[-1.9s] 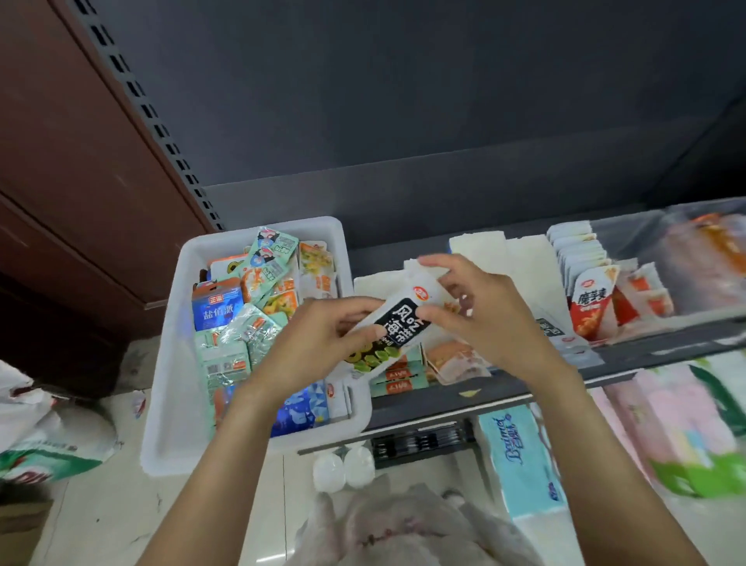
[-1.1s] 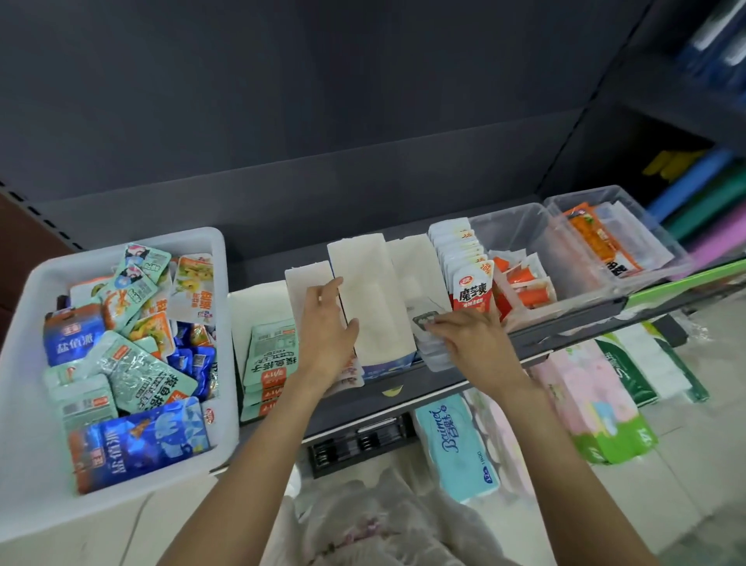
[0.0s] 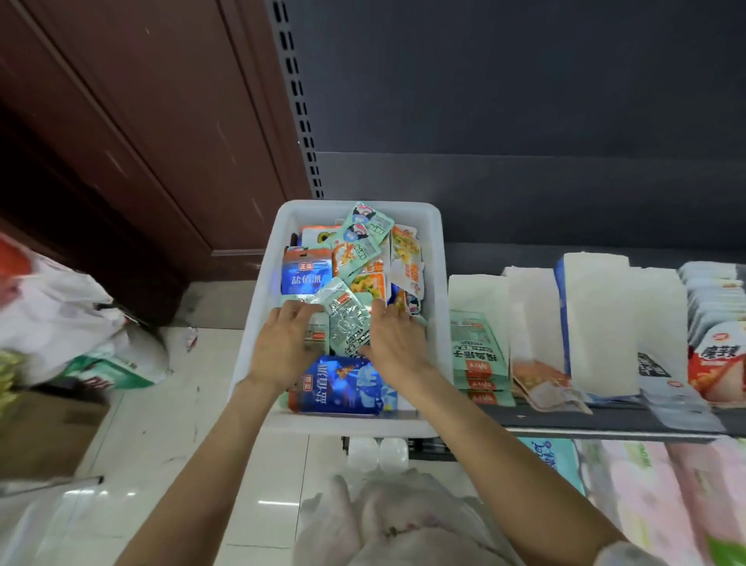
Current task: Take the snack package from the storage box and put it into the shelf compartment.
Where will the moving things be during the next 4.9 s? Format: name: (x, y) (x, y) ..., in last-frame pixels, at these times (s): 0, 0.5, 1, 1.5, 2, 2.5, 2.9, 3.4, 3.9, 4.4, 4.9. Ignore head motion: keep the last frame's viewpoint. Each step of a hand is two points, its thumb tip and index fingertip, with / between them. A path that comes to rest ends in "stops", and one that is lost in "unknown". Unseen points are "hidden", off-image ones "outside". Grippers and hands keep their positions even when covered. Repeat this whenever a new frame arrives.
mint green snack packet: (344, 317) (389, 293) (507, 296) (478, 334) (478, 349) (478, 349) (478, 349) (478, 349) (478, 349) (478, 349) hidden
mint green snack packet: hidden (337, 318) (337, 318) (337, 318) (359, 335) (355, 317) (478, 286) (484, 318) (505, 307) (518, 311) (481, 331)
left hand: (318, 348)/(320, 308) (341, 322)/(329, 276) (482, 302)/(478, 293) (472, 324)/(472, 312) (351, 329)/(357, 305) (359, 314)/(356, 300) (445, 285)/(439, 253) (453, 328)/(438, 285) (452, 329)/(437, 282) (494, 343)/(501, 290) (466, 314)/(476, 302)
right hand: (364, 337)/(378, 304) (394, 305)/(411, 262) (535, 276)/(545, 270) (498, 321)/(499, 319) (396, 312)/(385, 297) (372, 307)/(371, 305) (505, 275)/(511, 277) (510, 323)/(498, 308) (551, 306)/(548, 302) (560, 318)/(565, 293) (510, 313)/(503, 313)

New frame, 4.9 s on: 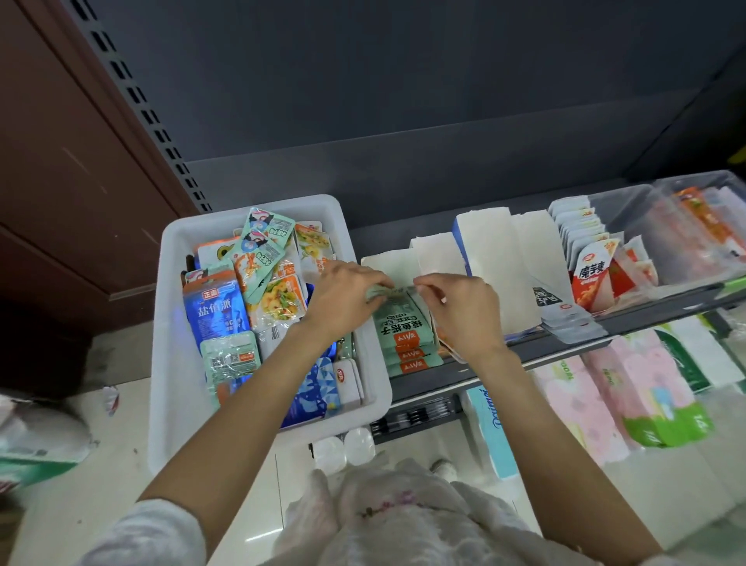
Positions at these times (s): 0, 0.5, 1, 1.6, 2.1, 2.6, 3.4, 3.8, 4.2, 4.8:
mint green snack packet: (399, 306) (395, 322) (395, 322) (395, 322) (395, 322) (395, 322) hidden hidden hidden hidden
mint green snack packet: (231, 359) (232, 356) (233, 353) (262, 298) (347, 294) (422, 267) (401, 318) stops
blue snack pouch: (216, 307) (216, 307) (216, 307) (216, 307) (216, 307) (216, 307) (216, 307) (213, 333) (212, 324) (182, 291)
left hand: (384, 294)/(390, 280) (255, 325)/(256, 308) (220, 358)/(216, 322) (223, 307)/(210, 274) (294, 250)/(303, 247) (399, 268)/(390, 269) (305, 310)/(311, 296) (164, 323)/(146, 297) (162, 317)/(152, 291) (188, 279)/(197, 281)
right hand: (420, 282)/(415, 284) (376, 288)/(360, 279) (233, 348)/(239, 327) (307, 271)/(318, 258) (371, 265)/(366, 256) (441, 264)/(445, 258) (406, 303)/(379, 285) (218, 326)/(239, 292) (230, 312)/(238, 316) (218, 279)/(226, 237)

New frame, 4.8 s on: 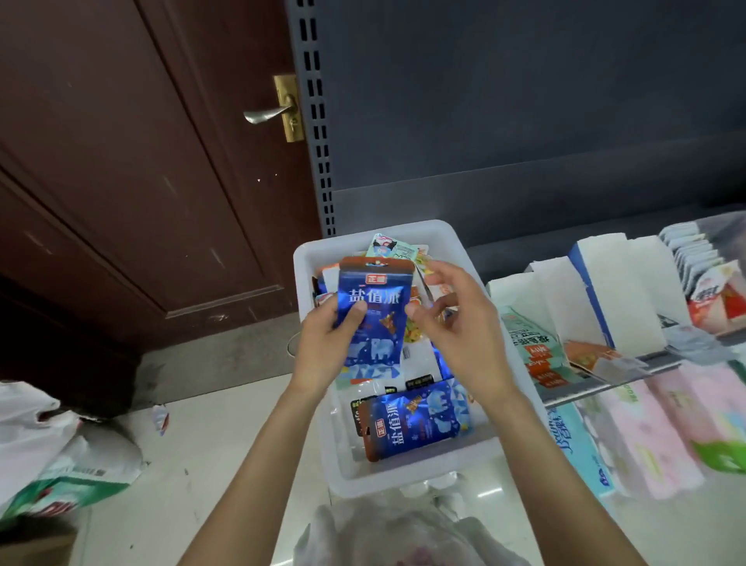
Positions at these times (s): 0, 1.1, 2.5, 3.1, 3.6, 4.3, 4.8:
blue snack pouch: (373, 313) (673, 303) (656, 352) (656, 352) (656, 352) (656, 352) hidden
blue snack pouch: (414, 419) (414, 419) (425, 413) (453, 330) (619, 305) (662, 309) (652, 344)
left hand: (360, 300)/(365, 302) (614, 313)/(587, 280) (415, 402)/(398, 371) (437, 346)/(414, 323) (622, 314)/(611, 297) (662, 310)/(651, 300) (684, 347)/(660, 331)
right hand: (410, 301)/(421, 262) (704, 301)/(686, 292) (476, 378)/(450, 365) (488, 340)/(485, 335) (689, 303)/(676, 294) outside/(727, 289) (720, 334)/(673, 323)

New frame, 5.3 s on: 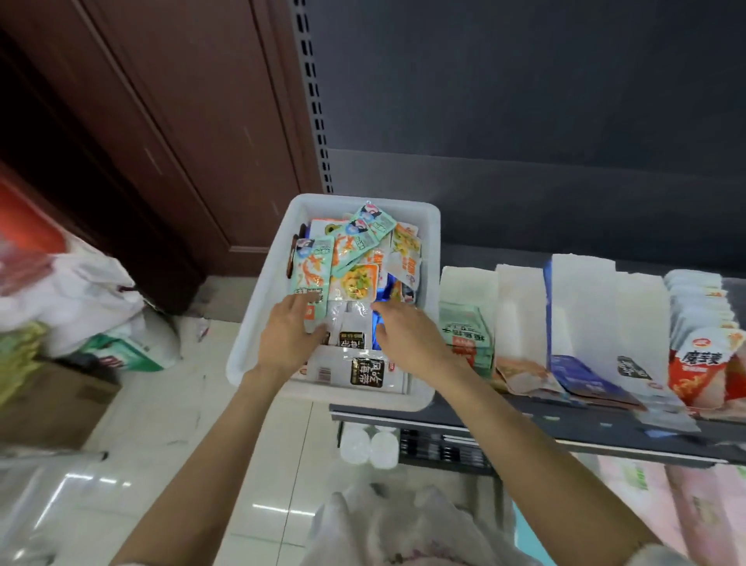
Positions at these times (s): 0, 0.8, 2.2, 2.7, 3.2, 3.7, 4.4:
blue snack pouch: (380, 321) (383, 305) (685, 342) (637, 322) (579, 367) (584, 373) (584, 373)
white kelp snack packet: (351, 328) (351, 328) (351, 328) (351, 328) (351, 328) (351, 328) (387, 327)
left hand: (324, 327)/(315, 298) (359, 324)/(344, 283) (553, 324)/(543, 293) (559, 337)/(551, 283) (557, 328)/(558, 287) (320, 317)/(305, 286) (351, 334)/(355, 285)
right hand: (381, 320)/(372, 302) (403, 280)/(399, 274) (708, 353)/(711, 342) (687, 336)/(681, 315) (611, 370)/(585, 345) (379, 324)/(376, 307) (389, 314)/(386, 307)

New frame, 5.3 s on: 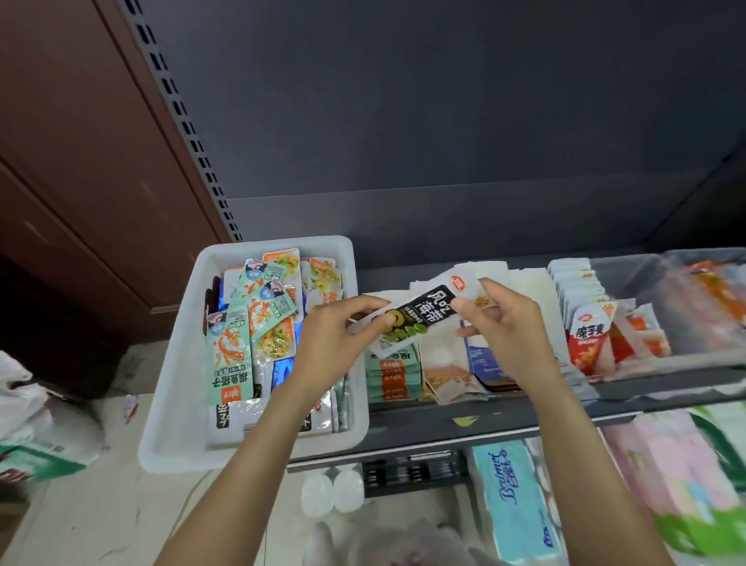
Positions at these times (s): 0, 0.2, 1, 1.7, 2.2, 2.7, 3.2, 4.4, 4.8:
white kelp snack packet: (422, 310) (479, 305) (578, 319) (550, 356) stops
blue snack pouch: (286, 368) (286, 368) (286, 368) (286, 368) (286, 368) (301, 354) (307, 345) (523, 321) (518, 355)
left hand: (389, 316)/(392, 309) (404, 316)/(409, 303) (534, 331)/(517, 289) (449, 323)/(448, 319) (292, 380)/(288, 338) (302, 385)/(293, 334) (324, 384)/(297, 328) (500, 315)/(493, 307) (500, 337)/(499, 328)
right hand: (455, 297)/(452, 300) (524, 301)/(513, 297) (634, 328)/(622, 311) (505, 318)/(485, 305) (311, 375)/(309, 328) (313, 347)/(308, 330) (319, 313)/(313, 310) (561, 305)/(558, 305) (546, 333)/(545, 330)

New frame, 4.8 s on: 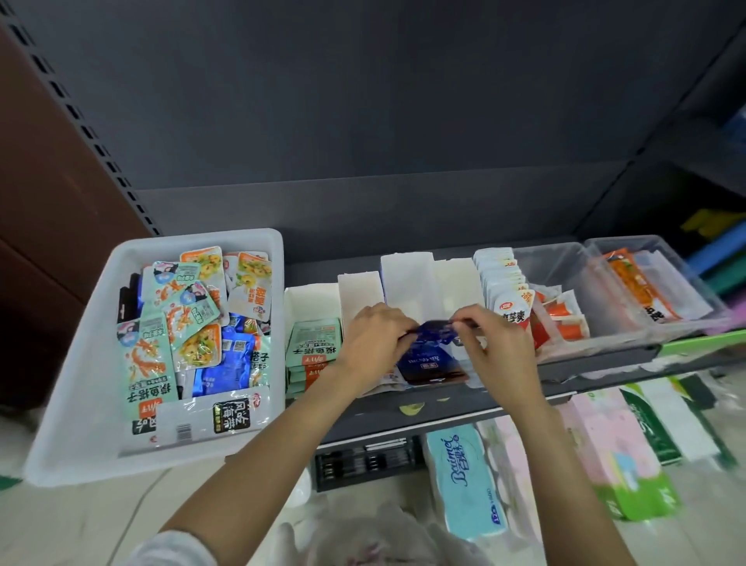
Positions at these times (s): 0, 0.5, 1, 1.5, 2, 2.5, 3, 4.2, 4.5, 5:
blue snack pouch: (432, 345) (420, 348) (407, 351) stops
white and orange snack packet: (252, 285) (252, 285) (243, 275) (212, 314) (340, 287) (382, 302) (376, 366) (355, 368) (355, 368) hidden
white kelp snack packet: (216, 419) (216, 419) (216, 419) (216, 419) (216, 419) (216, 419) (216, 419) (186, 358) (197, 345) (210, 348)
left hand: (418, 327)/(420, 319) (254, 334)/(260, 321) (222, 293)/(223, 300) (199, 300)/(209, 285) (319, 288)/(319, 275) (360, 304)/(358, 300) (366, 362)/(373, 349) (175, 365)/(164, 329) (197, 380)/(199, 341) (213, 331)/(218, 325)
right hand: (455, 322)/(456, 320) (343, 325)/(332, 307) (244, 311)/(243, 306) (224, 313)/(202, 250) (348, 288)/(350, 284) (397, 299)/(408, 265) (400, 360)/(391, 354) (217, 357)/(216, 335) (225, 342)/(228, 321) (261, 319)/(278, 283)

